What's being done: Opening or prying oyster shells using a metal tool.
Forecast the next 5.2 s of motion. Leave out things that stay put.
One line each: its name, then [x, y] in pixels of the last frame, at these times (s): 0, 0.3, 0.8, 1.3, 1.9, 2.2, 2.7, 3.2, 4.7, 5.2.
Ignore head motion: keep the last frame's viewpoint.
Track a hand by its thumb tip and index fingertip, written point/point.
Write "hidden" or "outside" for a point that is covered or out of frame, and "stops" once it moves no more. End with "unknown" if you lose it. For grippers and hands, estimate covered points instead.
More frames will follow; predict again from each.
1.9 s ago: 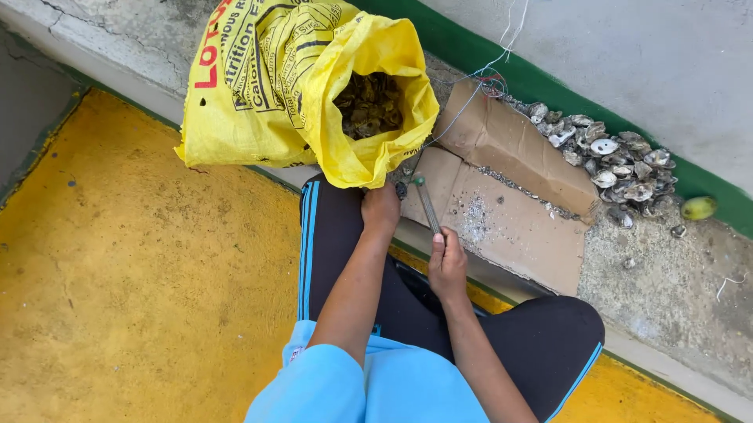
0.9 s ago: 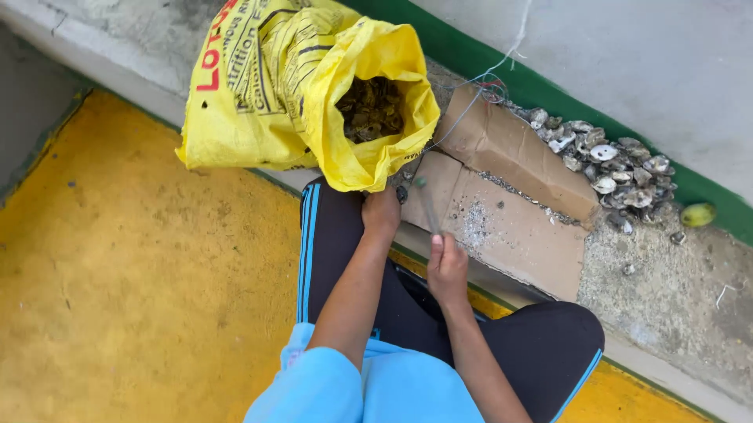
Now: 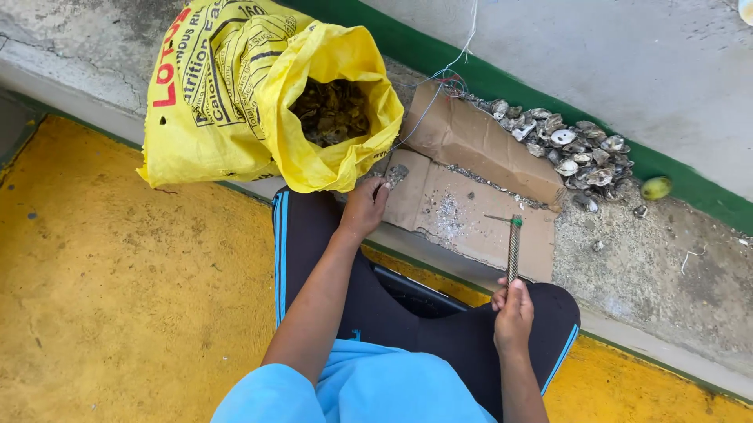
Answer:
metal rod pick hammer with green tip: [514, 250] [490, 246] [423, 217] [426, 189] [420, 204] [399, 218] [412, 208] [398, 212] [411, 203] [397, 218]
small dark oyster shell: [392, 179] [390, 174] [378, 189] [377, 187] [378, 193] stops
left hand: [389, 187]/[386, 185] [384, 186]/[382, 184] [364, 195]/[366, 191] [369, 197]/[371, 188] [366, 192]/[364, 184] [364, 192]/[364, 190] [365, 195]/[364, 194] [375, 202]/[363, 189] [376, 205]/[360, 183] [371, 202]/[357, 181]
right hand: [518, 282]/[499, 284] [496, 277]/[478, 280] [436, 239]/[429, 247] [431, 215]/[425, 223] [421, 228]/[419, 240] [403, 239]/[408, 243] [414, 234]/[415, 236] [405, 234]/[407, 238] [414, 230]/[415, 238] [402, 240]/[406, 243]

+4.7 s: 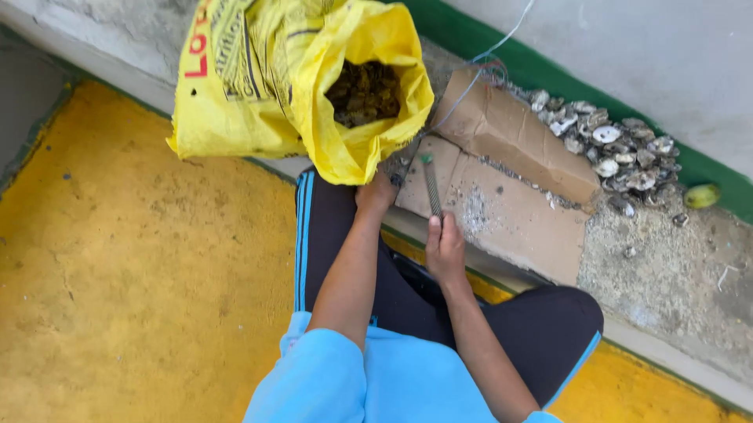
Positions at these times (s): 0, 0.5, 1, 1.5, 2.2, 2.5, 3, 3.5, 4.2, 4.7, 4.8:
metal rod pick hammer with green tip: [432, 188] [415, 202] [436, 188] [415, 199] [476, 199] [460, 201] [435, 204] [418, 198] [418, 203] [433, 191] [424, 200]
left hand: [394, 188]/[378, 164] [389, 184]/[375, 161] [392, 187]/[377, 168] [387, 182]/[378, 161] [405, 173]/[410, 172] [404, 168]/[405, 175] [387, 170]/[382, 168] [382, 180]/[379, 165] stops
right hand: [433, 216]/[433, 224] [419, 226]/[423, 229] [434, 218]/[435, 214] [420, 225]/[426, 227] [476, 228]/[464, 238] [460, 228]/[451, 236] [441, 230]/[441, 240] [424, 221]/[428, 228] [421, 227]/[425, 237] [433, 221]/[434, 224] [424, 228]/[427, 232]

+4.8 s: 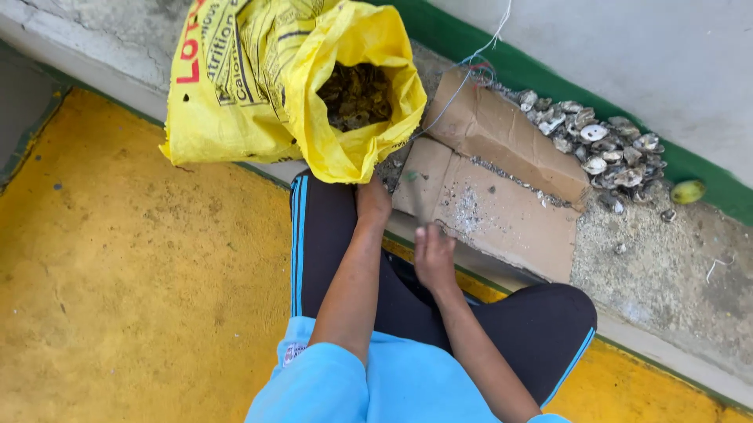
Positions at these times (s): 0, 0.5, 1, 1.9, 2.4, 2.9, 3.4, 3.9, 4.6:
metal rod pick hammer with green tip: [418, 203] [436, 200] [418, 203] [429, 204] [420, 199] [444, 198] [426, 195] [476, 205] [481, 219]
small dark oyster shell: [389, 183] [387, 176] [389, 181] [389, 179] [390, 177] [396, 178] [396, 173] [392, 170] [410, 180]
left hand: [381, 186]/[372, 168] [389, 179]/[383, 171] [387, 191]/[380, 182] [386, 180]/[385, 179] [391, 185]/[385, 177] [387, 186]/[385, 171] [393, 185]/[379, 157] [395, 182]/[385, 161] [416, 191]/[409, 183]
right hand: [419, 231]/[422, 235] [438, 227]/[437, 240] [420, 226]/[425, 229] [430, 229]/[434, 239] [424, 224]/[429, 233] [440, 227]/[439, 226] [430, 219]/[431, 223] [476, 237]/[468, 243] [481, 245]/[467, 253]

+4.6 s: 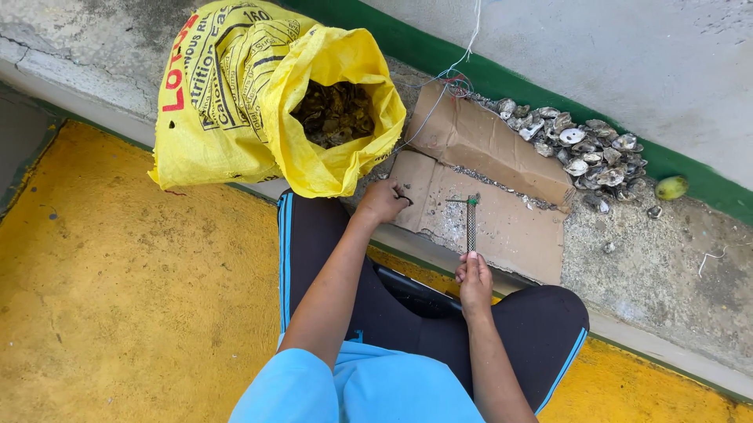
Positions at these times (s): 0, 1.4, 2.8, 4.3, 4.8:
metal rod pick hammer with green tip: [472, 228] [461, 224] [484, 231] [487, 232] [495, 237]
dark oyster shell cluster: hidden hidden [446, 259] [431, 250] [435, 250]
left hand: [406, 203]/[399, 196] [315, 84]/[299, 68] [446, 259]/[448, 255] [442, 263]/[450, 252] [444, 269]/[451, 243]
right hand: [473, 253]/[460, 262] [465, 247]/[454, 256] [458, 252]/[465, 259] [461, 257]/[467, 261] [455, 261]/[472, 262]

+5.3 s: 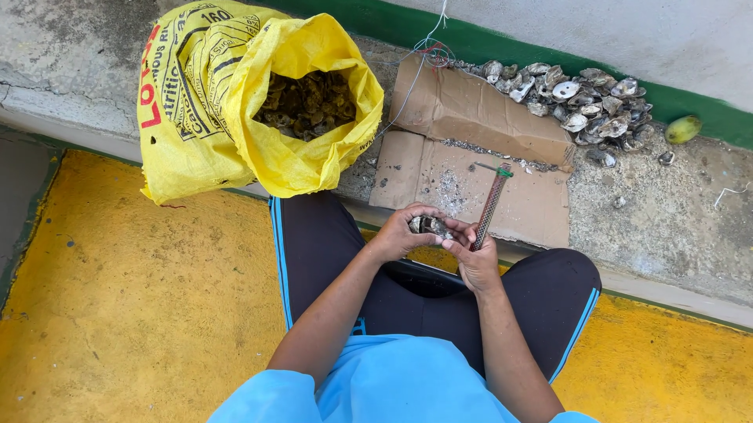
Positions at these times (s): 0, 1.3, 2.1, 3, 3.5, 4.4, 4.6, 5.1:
metal rod pick hammer with green tip: [489, 208] [475, 206] [492, 204] [481, 202] [459, 191] [471, 195] [461, 218] [461, 220]
dark oyster shell cluster: [425, 224] [423, 229] [409, 207] [360, 161] [359, 167] stops
small oyster shell with white interior: hidden hidden [448, 231] [441, 232] [425, 219] [438, 198] stops
left hand: [439, 242]/[442, 218] [437, 242]/[437, 224] [420, 212]/[419, 199] [369, 164]/[356, 149] [400, 199]/[395, 188] [431, 206]/[434, 196] stops
right hand: [447, 244]/[468, 240] [442, 236]/[460, 240] [459, 227]/[472, 235] [452, 227]/[465, 234] [435, 222]/[445, 223] [474, 222]/[465, 229] [465, 245]/[468, 246] [469, 243]/[475, 245]

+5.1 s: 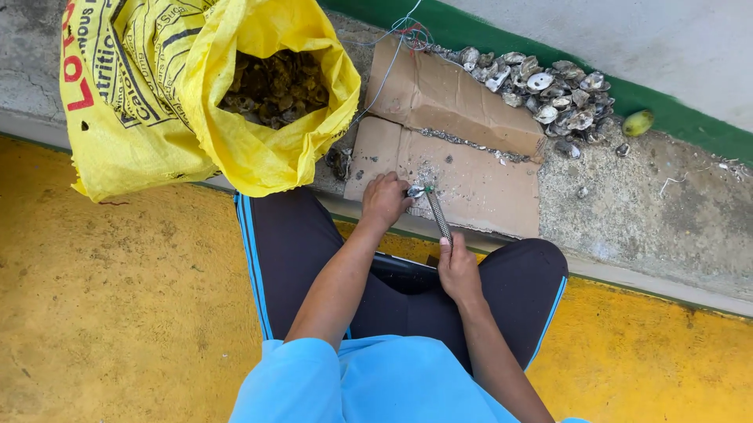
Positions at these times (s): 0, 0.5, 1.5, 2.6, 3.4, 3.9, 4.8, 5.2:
metal rod pick hammer with green tip: [439, 216] [459, 205] [467, 211] [466, 201] [437, 210] [456, 203] [461, 201] [434, 208]
left hand: [411, 205]/[408, 191] [411, 205]/[408, 193] [410, 205]/[407, 192] [410, 204]/[407, 190] [410, 202]/[408, 186] [410, 204]/[406, 186] [403, 181]/[400, 187] [398, 192]/[395, 188]
right hand: [448, 239]/[452, 241] [459, 236]/[460, 231] [454, 238]/[452, 240] [463, 236]/[464, 232] [454, 231]/[457, 234] [458, 230]/[458, 232] [462, 230]/[454, 230] [440, 233]/[441, 235]

